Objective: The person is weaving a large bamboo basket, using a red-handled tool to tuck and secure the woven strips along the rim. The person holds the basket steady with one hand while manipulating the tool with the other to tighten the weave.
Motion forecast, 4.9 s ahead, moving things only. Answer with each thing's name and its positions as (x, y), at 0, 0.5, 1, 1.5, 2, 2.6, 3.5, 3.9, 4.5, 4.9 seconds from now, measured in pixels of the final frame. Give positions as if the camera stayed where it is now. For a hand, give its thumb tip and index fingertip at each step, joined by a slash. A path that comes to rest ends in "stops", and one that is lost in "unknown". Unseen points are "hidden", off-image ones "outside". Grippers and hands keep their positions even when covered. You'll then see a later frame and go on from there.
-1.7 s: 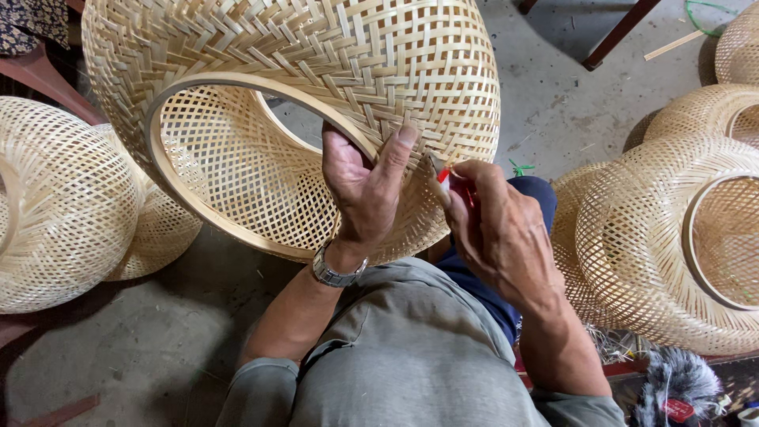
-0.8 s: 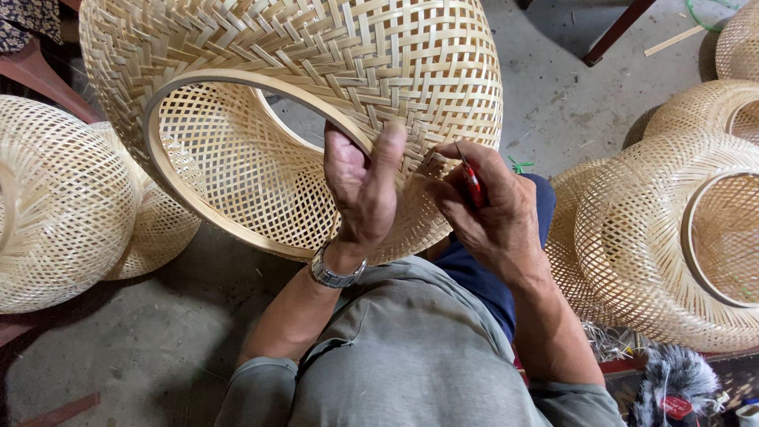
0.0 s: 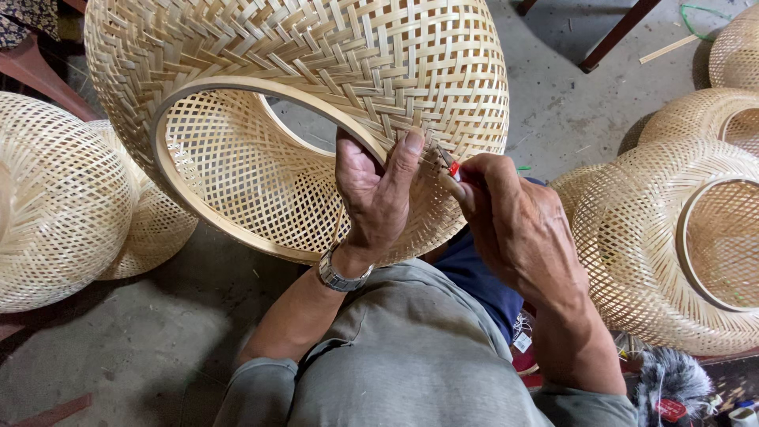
large woven bamboo basket: (296, 95) (297, 92) (301, 92) (301, 95) (303, 95) (310, 93) (310, 96) (311, 96) (320, 94) (295, 91)
left hand: (414, 140)/(392, 116) (414, 140)/(392, 115) (413, 140)/(394, 135) (418, 145)/(399, 131) (416, 149)/(394, 127) (403, 136)/(391, 121) (410, 142)/(396, 122) (411, 146)/(398, 129) (407, 139)/(389, 110) (404, 127)/(385, 100)
right hand: (454, 187)/(474, 174) (460, 179)/(469, 171) (448, 194)/(460, 165) (473, 180)/(478, 169) (468, 184)/(474, 171) (463, 179)/(470, 169) (462, 182)/(469, 164) (460, 178)/(468, 165) (455, 193)/(463, 162) (460, 183)/(469, 159)

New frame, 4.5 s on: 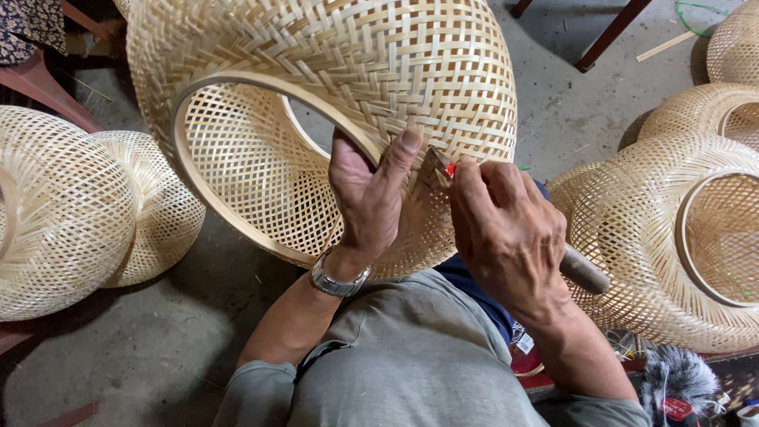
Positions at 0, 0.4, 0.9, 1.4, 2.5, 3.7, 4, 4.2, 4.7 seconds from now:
large woven bamboo basket: (321, 100) (297, 97) (300, 97) (303, 97) (330, 102) (308, 97) stops
red-handled knife tool: (453, 172) (465, 171) (456, 170) (459, 169) (458, 174) (454, 167) (448, 163) (444, 160) (433, 153)
left hand: (407, 142)/(389, 114) (404, 131)/(385, 105) (419, 143)/(398, 112) (417, 151)/(400, 119) (376, 139)/(384, 125) (417, 141)/(415, 123) (416, 142)/(415, 121) (414, 140)/(414, 126) (400, 145)/(406, 126)
right hand: (455, 195)/(462, 164) (460, 184)/(468, 161) (462, 185)/(459, 163) (460, 188)/(465, 157) (459, 191)/(464, 166) (441, 187)/(454, 119) (441, 180)/(444, 128) (443, 181)/(443, 132) (432, 174)/(426, 118)

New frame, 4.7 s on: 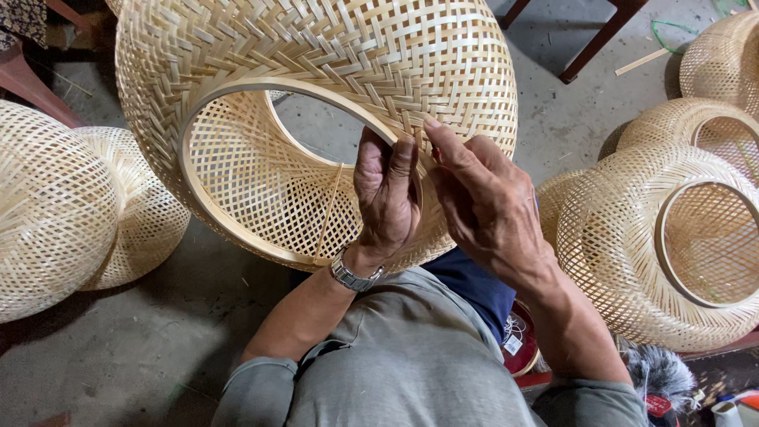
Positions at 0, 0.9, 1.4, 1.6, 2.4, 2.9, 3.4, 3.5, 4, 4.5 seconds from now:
large woven bamboo basket: (317, 97) (322, 98) (314, 97) (311, 95) (298, 71) (307, 71) (302, 66) (296, 66) (291, 73) (277, 71)
red-handled knife tool: (436, 155) (445, 153) (462, 170) (467, 175) (486, 193) (466, 216) (472, 220) (470, 190) (460, 164) (438, 179)
left hand: (402, 147)/(408, 128) (399, 138)/(409, 118) (394, 135)/(402, 114) (384, 135)/(394, 122) (367, 48)/(358, 31) (394, 81)/(369, 38) (380, 74)/(346, 36) (382, 80)/(344, 42) (394, 114)/(370, 89) (383, 100)/(349, 71)
right hand: (435, 175)/(431, 120) (433, 172)/(445, 96) (428, 174)/(424, 121) (509, 112)/(515, 70) (459, 142)/(467, 114) (457, 170)/(445, 158) (482, 180)/(467, 158) (473, 185)/(473, 151) (456, 172)/(456, 151) (418, 181)/(459, 119)

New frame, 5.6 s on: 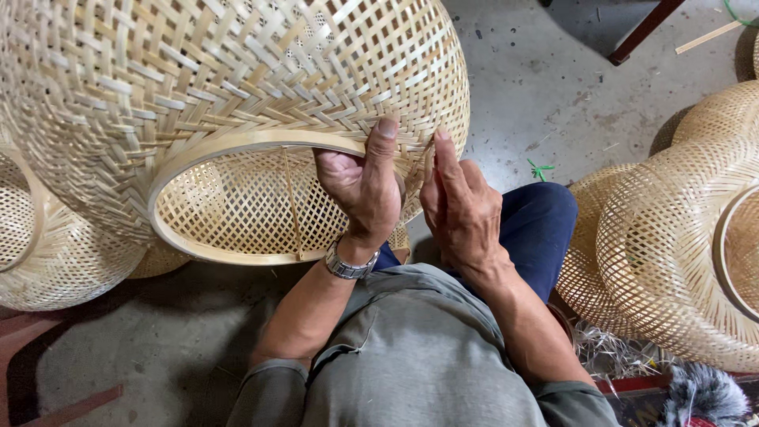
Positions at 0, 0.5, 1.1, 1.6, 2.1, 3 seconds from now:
large woven bamboo basket: (235, 100) (235, 97) (224, 106) (230, 109) (233, 111) (230, 115)
red-handled knife tool: hidden hidden (492, 160) (433, 179) (423, 170) (442, 176)
left hand: (387, 127)/(359, 107) (382, 119)/(365, 108) (326, 104)/(293, 80) (333, 117)/(300, 85) (346, 125)/(314, 94) (336, 136)/(320, 112)
right hand: (431, 173)/(443, 131) (467, 165)/(484, 134) (483, 164)/(492, 139) (427, 188)/(441, 154) (420, 186)/(433, 169) (437, 189)/(449, 160)

